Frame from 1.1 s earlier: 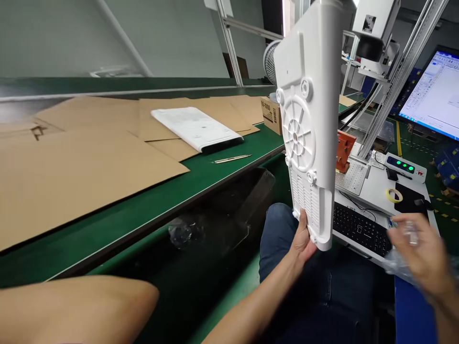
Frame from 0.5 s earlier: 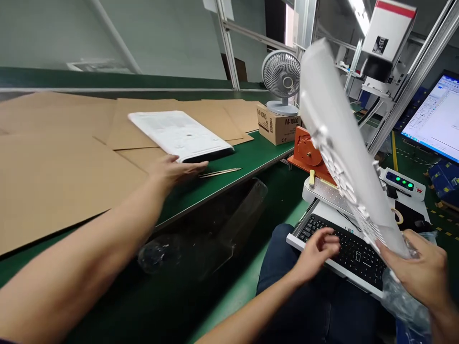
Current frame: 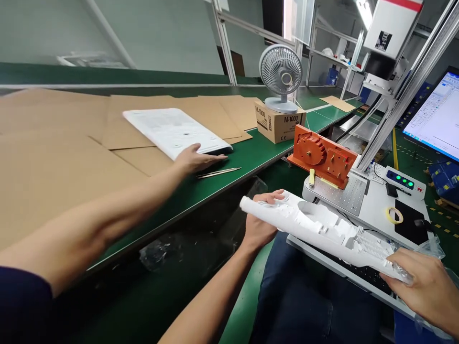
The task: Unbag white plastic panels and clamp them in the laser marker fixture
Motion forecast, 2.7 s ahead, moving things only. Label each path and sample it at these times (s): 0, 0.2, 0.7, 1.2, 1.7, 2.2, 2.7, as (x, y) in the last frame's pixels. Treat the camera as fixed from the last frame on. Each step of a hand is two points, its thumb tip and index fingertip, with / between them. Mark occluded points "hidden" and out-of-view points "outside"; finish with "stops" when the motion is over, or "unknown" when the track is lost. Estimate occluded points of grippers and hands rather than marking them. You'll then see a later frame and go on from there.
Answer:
white plastic panel: (326, 234) (331, 226) (328, 163) (322, 154) stops
clear plastic bag: (423, 323) (419, 292) (370, 235) (354, 210) (351, 203) (352, 201) (355, 212)
left hand: (291, 214)/(273, 203) (282, 198)/(264, 189) (293, 156)/(278, 144) (292, 146)/(281, 137) (292, 145)/(283, 135) (293, 143)/(284, 133) (292, 146)/(283, 138)
right hand: (386, 269)/(389, 269) (426, 237)/(419, 227) (360, 186)/(365, 187) (346, 169)/(354, 170) stops

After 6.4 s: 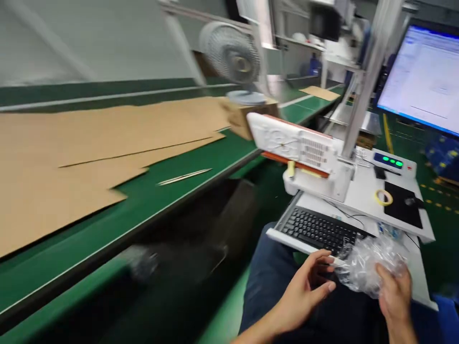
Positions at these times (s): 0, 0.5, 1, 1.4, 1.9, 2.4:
clear plastic bag: (369, 265) (346, 300) (320, 265) (313, 232) (340, 196) (327, 175)
left hand: (337, 288)/(332, 256) outside/(344, 294) (316, 283)/(318, 260) (307, 237)/(309, 221) (268, 157)/(265, 158) (267, 134)/(254, 123)

